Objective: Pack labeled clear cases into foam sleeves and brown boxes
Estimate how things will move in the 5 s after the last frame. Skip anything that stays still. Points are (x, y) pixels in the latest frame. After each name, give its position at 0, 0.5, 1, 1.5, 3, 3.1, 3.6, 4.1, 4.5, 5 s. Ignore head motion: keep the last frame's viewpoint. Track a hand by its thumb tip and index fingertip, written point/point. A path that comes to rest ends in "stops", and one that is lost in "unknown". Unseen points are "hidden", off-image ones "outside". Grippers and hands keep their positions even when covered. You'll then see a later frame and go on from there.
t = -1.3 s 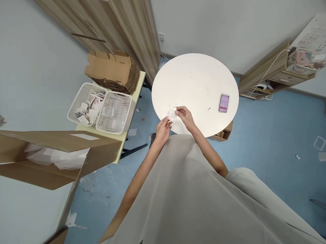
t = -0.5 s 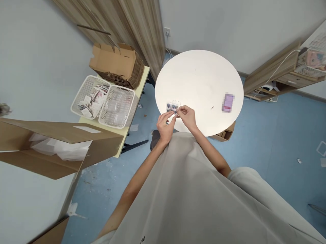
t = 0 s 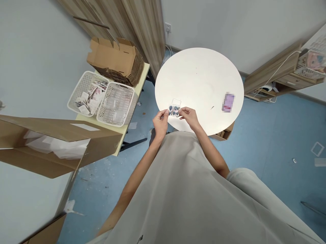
small white card with dark press-on nails: (174, 110) (179, 112) (174, 108) (173, 110) (179, 116) (175, 115) (173, 112) (173, 113) (174, 113) (176, 115)
small clear hinged plastic case: (176, 104) (176, 104) (176, 104) (176, 104) (176, 104) (176, 104) (176, 104) (174, 107) (175, 109) (177, 112)
left hand: (168, 109)/(169, 111) (185, 117)/(182, 114) (171, 108)/(170, 106) (169, 111)/(170, 113) (177, 116)/(179, 117) (172, 114)/(174, 114) (168, 112)/(171, 109) (170, 108)/(172, 105) (172, 107)/(173, 104) (173, 110)/(175, 107)
right hand: (176, 110)/(178, 112) (175, 109)/(173, 110) (178, 107)/(179, 109) (177, 112)/(177, 111) (180, 116)/(182, 119) (176, 113)/(178, 117) (176, 114)/(176, 116) (180, 110)/(181, 109) (181, 108)/(181, 106) (183, 112)/(182, 109)

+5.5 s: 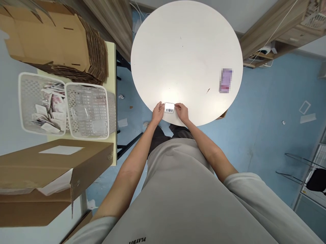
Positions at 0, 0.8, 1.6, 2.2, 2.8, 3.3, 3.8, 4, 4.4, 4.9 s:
small white card with dark press-on nails: (169, 110) (169, 108) (157, 84) stops
small clear hinged plastic case: (169, 108) (169, 107) (157, 84) stops
white translucent foam sleeve: hidden hidden hidden (44, 181) (44, 181) (27, 190) (0, 218) outside (20, 192) (145, 117)
left hand: (164, 106)/(163, 101) (165, 110)/(164, 110) (153, 92)/(151, 88) (104, 143)/(89, 137) (56, 198)/(31, 203) (69, 204)/(37, 209) (60, 208)/(37, 205) (9, 243)/(3, 221) outside (112, 87)/(129, 73)
right hand: (176, 107)/(174, 105) (171, 112)/(173, 116) (162, 90)/(162, 91) (123, 111)/(121, 105) (30, 216)/(20, 215) (49, 193)/(58, 185) outside/(10, 211) outside (48, 209)/(78, 188) (187, 128)/(185, 128)

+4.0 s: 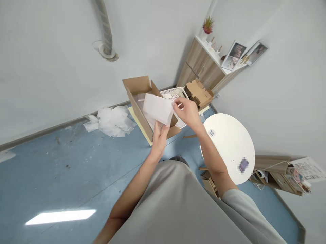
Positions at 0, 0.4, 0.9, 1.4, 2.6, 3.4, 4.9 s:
white translucent foam sleeve: (158, 108) (198, 118) (228, 137) (236, 144) (226, 147) (227, 145) (221, 145)
left hand: (169, 124)/(164, 115) (189, 107)/(194, 106) (239, 123)/(239, 124) (238, 127)/(240, 132) (220, 152)/(215, 150) (224, 148)/(222, 150) (216, 138)/(215, 138)
right hand: (173, 103)/(172, 106) (224, 130)/(221, 134) (239, 159)/(236, 159) (240, 165)/(237, 167) (223, 156)/(221, 157) (225, 151)/(219, 152) (226, 152)/(224, 153)

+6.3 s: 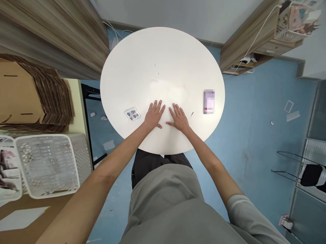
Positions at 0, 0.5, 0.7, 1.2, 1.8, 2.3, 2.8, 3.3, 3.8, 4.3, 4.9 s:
small white card with dark press-on nails: (132, 114) (132, 114) (132, 114) (140, 117) (160, 125) (160, 124) (155, 126) hidden hidden hidden hidden
small clear hinged plastic case: (132, 114) (132, 114) (132, 114) (140, 117) (160, 124) (159, 124) (155, 126) (157, 126) (158, 125) hidden hidden
white translucent foam sleeve: (166, 112) (166, 114) (166, 112) (167, 113) (165, 113) (165, 113) (160, 108) stops
left hand: (167, 129)/(166, 104) (167, 133)/(165, 115) (165, 129)/(159, 110) (142, 125)/(135, 110) (155, 130)/(159, 117) (155, 131)/(160, 118) (153, 122)/(152, 121) (152, 125)/(151, 126) (151, 127)/(149, 122) (157, 127)/(162, 121) (155, 132)/(161, 121)
right hand: (166, 120)/(169, 107) (166, 130)/(167, 117) (167, 131)/(168, 117) (180, 131)/(184, 125) (179, 130)/(179, 130) (177, 131)/(177, 130) (155, 129)/(155, 131) (160, 128)/(162, 125) (161, 125)/(162, 126) (162, 124)/(164, 125) (156, 134)/(158, 121)

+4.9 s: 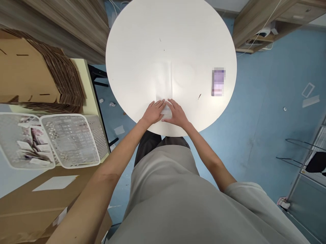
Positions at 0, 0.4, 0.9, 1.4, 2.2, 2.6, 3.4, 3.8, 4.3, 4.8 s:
white translucent foam sleeve: (164, 91) (164, 90) (163, 87) (164, 82) (164, 92) (164, 89) (165, 87) (165, 89) (164, 84) (160, 81)
left hand: (162, 115)/(167, 103) (161, 111)/(163, 101) (160, 100)/(160, 105) (163, 96)/(167, 90) (164, 109)/(165, 99) (163, 98)/(162, 100) (165, 99)/(169, 88) (165, 102)/(168, 92) (161, 84)/(163, 81) (164, 94)/(162, 92)
right hand: (163, 117)/(164, 103) (171, 110)/(166, 104) (168, 101)/(169, 104) (167, 96)/(164, 94) (168, 108)/(168, 102) (168, 95)/(171, 97) (166, 99)/(165, 86) (168, 101)/(166, 91) (167, 86)/(165, 82) (163, 77)/(162, 75)

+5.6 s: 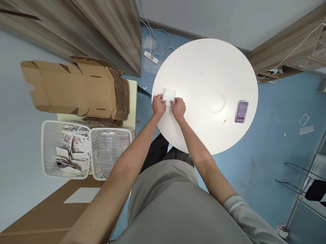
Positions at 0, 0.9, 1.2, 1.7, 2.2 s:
white translucent foam sleeve: (169, 96) (168, 96) (166, 98) (162, 100) (162, 100)
left hand: (164, 102)/(164, 96) (167, 103)/(161, 93) (123, 99)/(109, 87) (122, 102)/(113, 101) (115, 101)/(112, 100)
right hand: (173, 100)/(173, 100) (172, 100)/(176, 95) (171, 95)/(176, 92) (128, 96)/(134, 87) (122, 110)/(118, 99)

